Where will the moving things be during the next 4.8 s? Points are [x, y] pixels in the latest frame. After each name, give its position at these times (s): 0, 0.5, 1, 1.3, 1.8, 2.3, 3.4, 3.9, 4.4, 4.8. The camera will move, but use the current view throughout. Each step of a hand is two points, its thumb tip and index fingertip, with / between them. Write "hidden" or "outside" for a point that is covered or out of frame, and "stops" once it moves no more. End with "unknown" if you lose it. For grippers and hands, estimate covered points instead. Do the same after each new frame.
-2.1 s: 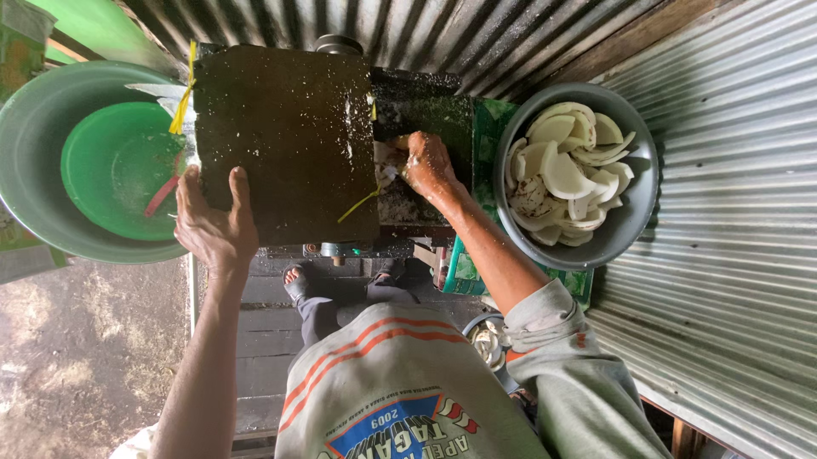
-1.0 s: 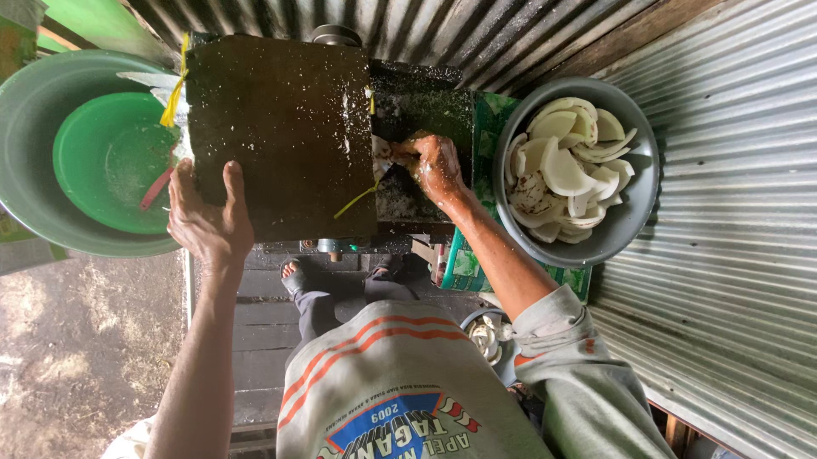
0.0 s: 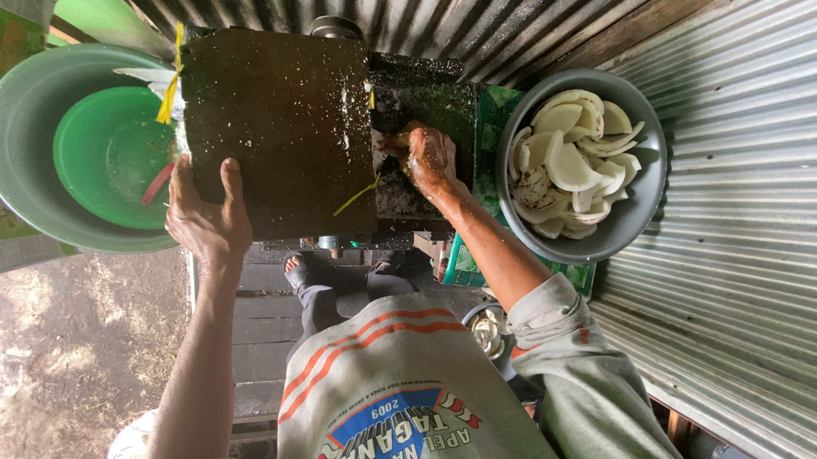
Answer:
large curved coconut piece: [569, 167] [569, 167] [569, 167] [569, 167] [569, 167] [569, 167] [435, 147] [406, 132] [399, 130] [397, 131]
left hand: [229, 161]/[179, 156] [230, 157]/[181, 154] [229, 157]/[187, 155] [229, 154]/[189, 152] [226, 159]/[194, 155] [225, 168]/[197, 163] [233, 150]/[189, 148] [233, 153]/[184, 149] stops
right hand: [414, 135]/[404, 146] [409, 127]/[416, 151] [408, 124]/[413, 152] [407, 124]/[409, 148] [401, 125]/[400, 144] [546, 141]/[546, 132] [446, 168]/[454, 112] [414, 145]/[430, 100] [410, 144]/[418, 100] [405, 142]/[418, 109]

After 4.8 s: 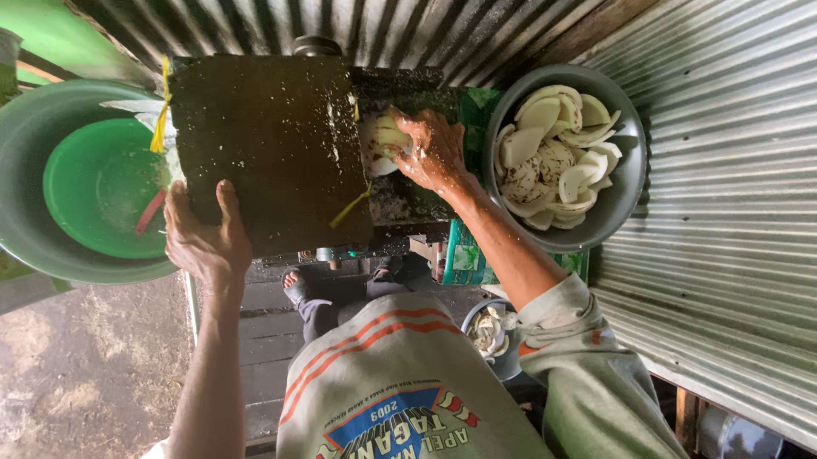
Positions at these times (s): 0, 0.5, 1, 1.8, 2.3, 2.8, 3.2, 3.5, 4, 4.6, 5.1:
large curved coconut piece: [384, 143] [380, 148] [383, 154] [386, 165] [388, 165] [388, 161] [391, 157] [385, 158] [386, 159] [377, 156] [384, 154]
right hand: [392, 155]/[402, 122] [393, 167]/[394, 132] [390, 177]/[394, 139] [399, 183]/[396, 138] [404, 186]/[395, 139] [404, 183]/[400, 145] [404, 175]/[411, 139] [404, 180]/[405, 137] [401, 181]/[395, 145] [389, 183]/[390, 135] [404, 161]/[400, 133]

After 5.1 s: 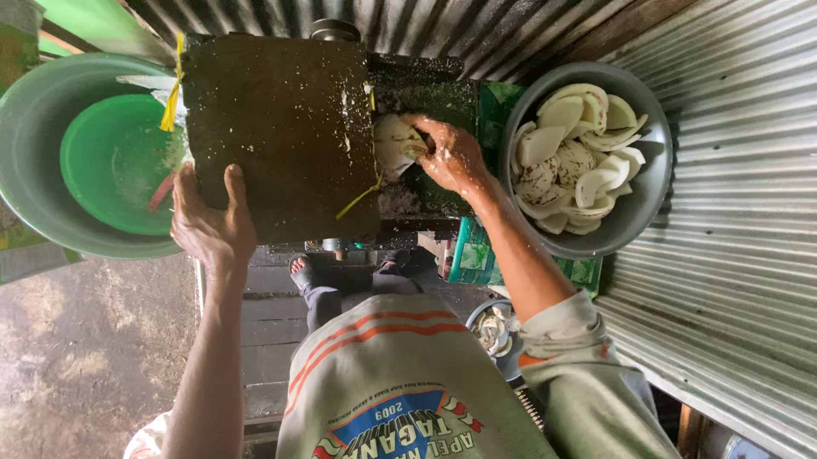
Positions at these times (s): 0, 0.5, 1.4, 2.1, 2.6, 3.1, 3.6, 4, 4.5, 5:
large curved coconut piece: [396, 144] [390, 149] [389, 142] [385, 147] [381, 144] [387, 152] [384, 154] [381, 150] stops
right hand: [416, 152]/[414, 124] [405, 156]/[414, 145] [412, 149]/[398, 122] [397, 163]/[400, 143] [386, 159]/[385, 142] [412, 158]/[405, 139] [403, 153]/[388, 137] [384, 144]/[377, 142] [389, 155]/[382, 147] [410, 127]/[390, 154]

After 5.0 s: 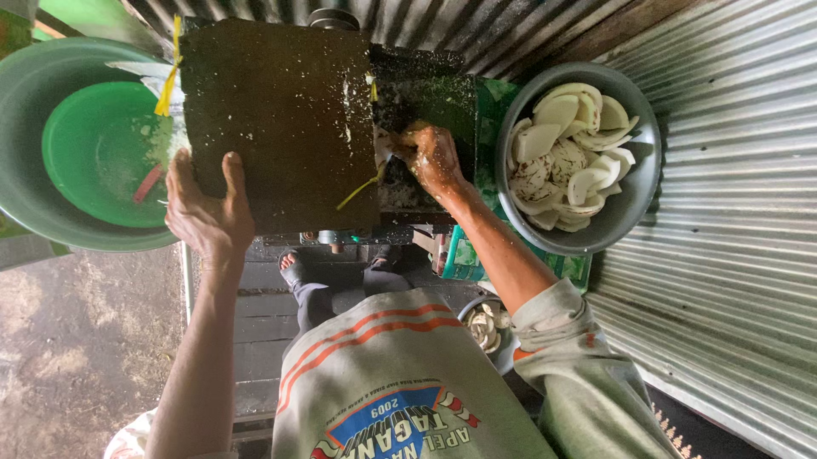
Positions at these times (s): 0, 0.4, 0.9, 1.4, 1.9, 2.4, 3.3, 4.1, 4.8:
brown-speckled coconut slice: [535, 142] [535, 142] [535, 142] [535, 142] [535, 142] [535, 142] [540, 135] [394, 158] [387, 154]
left hand: [232, 153]/[179, 149] [231, 155]/[178, 148] [231, 153]/[180, 149] [232, 152]/[181, 148] [233, 153]/[184, 146] [200, 166]/[189, 158] [218, 161]/[192, 150] [223, 149]/[174, 144] [221, 152]/[171, 145]
right hand: [416, 122]/[395, 149] [410, 129]/[396, 144] [406, 124]/[391, 139] [393, 139]/[388, 139] [408, 122]/[405, 142] [383, 115]/[389, 136] [561, 136]/[559, 113] [408, 176]/[406, 142] [403, 173]/[405, 153]

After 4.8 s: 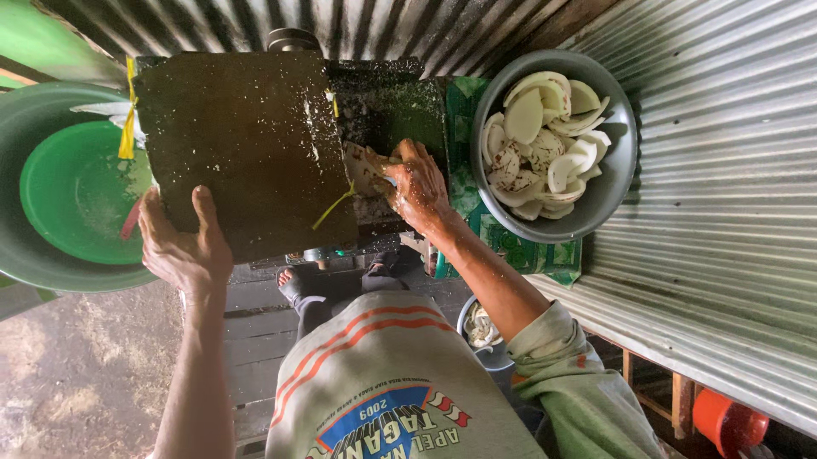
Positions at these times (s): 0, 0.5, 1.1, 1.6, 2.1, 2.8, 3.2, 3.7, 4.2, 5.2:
brown-speckled coconut slice: [365, 170] [362, 163] [364, 165] [357, 164] [357, 166] [364, 162] [360, 161] [358, 159] [361, 153] [356, 151]
right hand: [383, 186]/[382, 167] [387, 187]/[383, 166] [394, 170]/[385, 156] [388, 179]/[378, 154] [377, 179]/[365, 154] [394, 165]/[386, 152] [387, 162]/[381, 153] [375, 154]/[371, 152] [369, 164]/[373, 141] [385, 139]/[383, 151]

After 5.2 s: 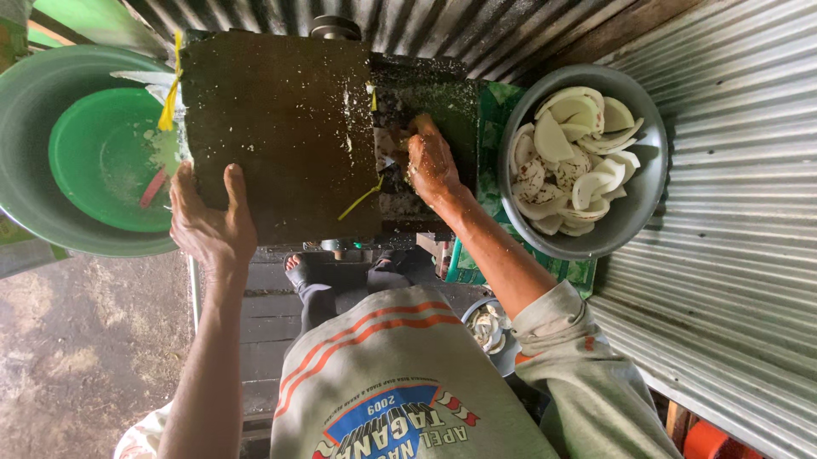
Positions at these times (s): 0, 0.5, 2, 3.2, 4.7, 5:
brown-speckled coconut slice: [387, 145] [387, 150] [384, 149] [382, 156] [374, 158] [374, 158]
right hand: [417, 137]/[413, 148] [395, 145]/[385, 143] [402, 135]/[392, 142] [407, 135]/[382, 148] [410, 142]/[407, 134] [557, 159]/[569, 129]

